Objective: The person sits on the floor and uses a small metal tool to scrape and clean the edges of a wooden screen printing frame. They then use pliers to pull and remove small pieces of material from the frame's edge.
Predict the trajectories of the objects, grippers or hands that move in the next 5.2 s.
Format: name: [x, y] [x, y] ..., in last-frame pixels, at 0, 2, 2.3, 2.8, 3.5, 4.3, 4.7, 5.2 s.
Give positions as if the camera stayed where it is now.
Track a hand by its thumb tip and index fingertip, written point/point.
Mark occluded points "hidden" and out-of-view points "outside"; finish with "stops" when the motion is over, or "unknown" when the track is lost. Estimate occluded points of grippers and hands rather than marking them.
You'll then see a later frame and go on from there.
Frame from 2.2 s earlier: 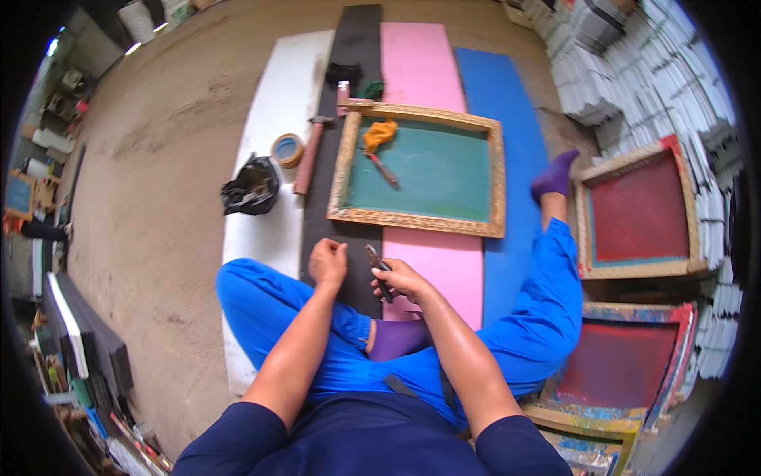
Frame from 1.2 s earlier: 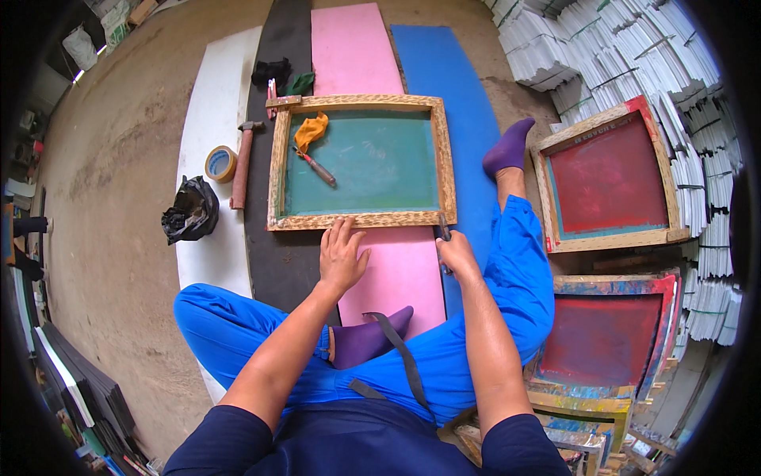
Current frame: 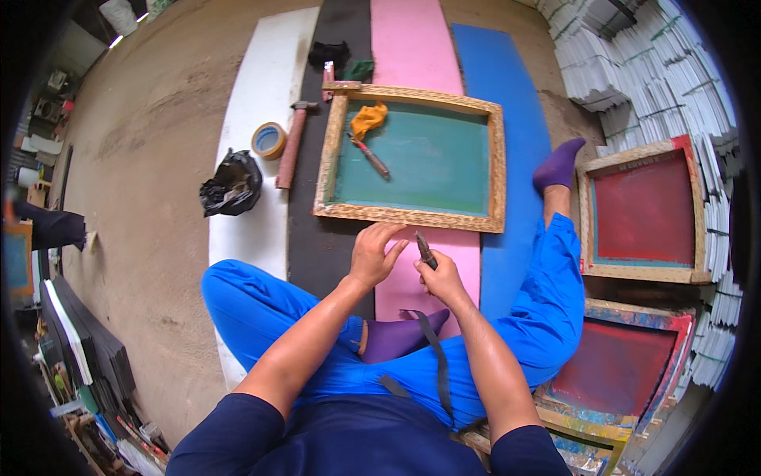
black-handled metal pliers: [427, 253] [481, 248] [480, 249] [470, 257] [413, 271] [480, 256] [490, 246] [489, 239]
left hand: [405, 243]/[401, 228] [409, 251]/[406, 238] [408, 250]/[405, 237] [412, 246]/[410, 232] [357, 234]/[354, 238] [406, 242]/[402, 238] stops
right hand: [416, 262]/[421, 267] [474, 254]/[475, 257] [472, 255]/[473, 258] [461, 255]/[461, 261] [403, 274]/[403, 271] [474, 252]/[474, 250] [483, 247]/[485, 248] [486, 249]/[492, 245]

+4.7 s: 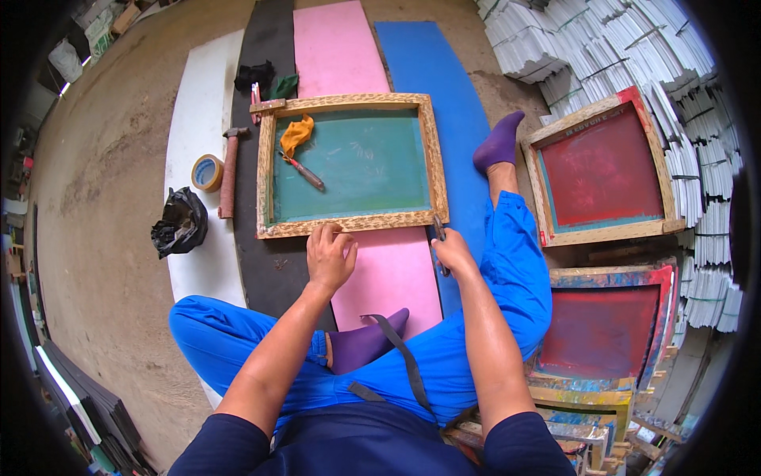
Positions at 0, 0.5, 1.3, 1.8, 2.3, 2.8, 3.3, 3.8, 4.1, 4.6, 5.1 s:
black-handled metal pliers: [441, 237] [438, 230] [420, 247] [349, 276] [341, 273] [438, 231] stops
left hand: [354, 246]/[350, 241] [354, 249]/[349, 244] [354, 245]/[350, 240] [325, 251]/[322, 250] [285, 258]/[280, 264] [338, 253]/[332, 247] [348, 255]/[342, 249] stops
right hand: [434, 239]/[437, 240] [437, 240]/[443, 235] [409, 249]/[411, 249] [341, 289]/[337, 277] [336, 278]/[335, 276] [431, 237]/[437, 238] [432, 234]/[438, 235] [430, 246]/[429, 243] [429, 240]/[430, 241] [435, 237]/[441, 233] [439, 243]/[443, 235]

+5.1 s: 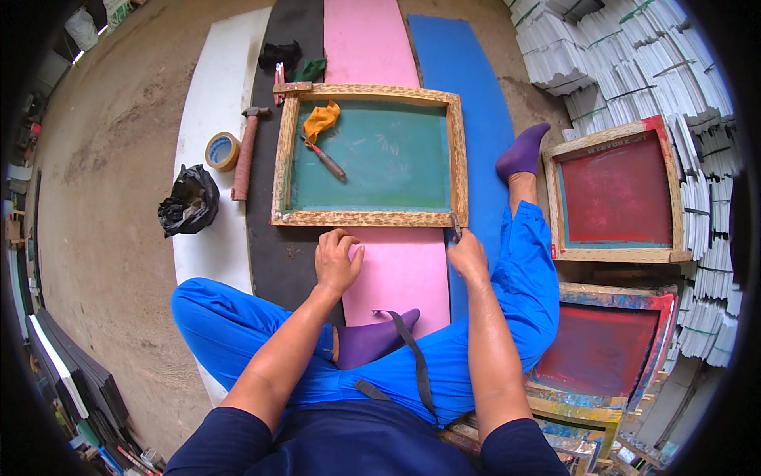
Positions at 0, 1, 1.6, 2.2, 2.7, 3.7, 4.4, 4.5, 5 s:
black-handled metal pliers: [457, 231] [445, 243] [375, 281] [358, 281] [377, 267] [459, 236] [455, 234] [455, 234] [386, 258]
left hand: [361, 249]/[356, 242] [362, 246]/[356, 241] [359, 249]/[365, 250] [308, 233]/[318, 234] [356, 244]/[353, 239] [358, 246]/[351, 241] [360, 244]/[354, 240] [360, 242]/[354, 238] [355, 239]/[358, 236]
right hand: [455, 246]/[458, 238] [445, 235]/[433, 233] [380, 281]/[349, 274] [358, 278]/[334, 273] [368, 274]/[371, 273] [449, 239]/[452, 242] [449, 244]/[451, 248] [447, 241]/[448, 245] [376, 267]/[382, 271]

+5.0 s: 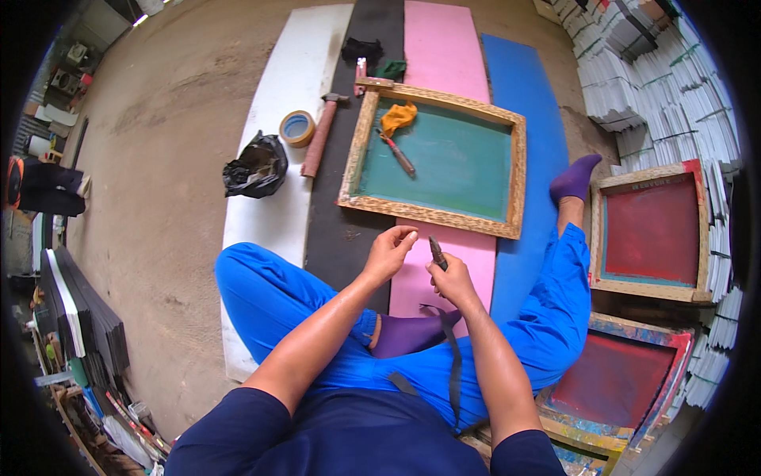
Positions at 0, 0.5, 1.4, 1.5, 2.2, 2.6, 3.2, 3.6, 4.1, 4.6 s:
black-handled metal pliers: [439, 257] [391, 257] [495, 253] [495, 252] [497, 250] [495, 251] [467, 262] [403, 263] [408, 260] [497, 254]
left hand: [415, 233]/[416, 232] [376, 233]/[378, 237] [407, 234]/[402, 226] [415, 236]/[410, 227] [416, 236]/[411, 229] [414, 233]/[409, 226] [424, 238]/[421, 232] [384, 237]/[381, 239] [345, 229]/[338, 231] [416, 249]/[410, 226]
right hand: [429, 264]/[432, 269] [384, 268]/[388, 271] [489, 257]/[494, 261] [488, 259]/[492, 263] [493, 257]/[495, 258] [491, 258]/[490, 261] [454, 261]/[457, 267] [394, 271]/[395, 275] [400, 262]/[399, 259] [490, 258]/[494, 262]

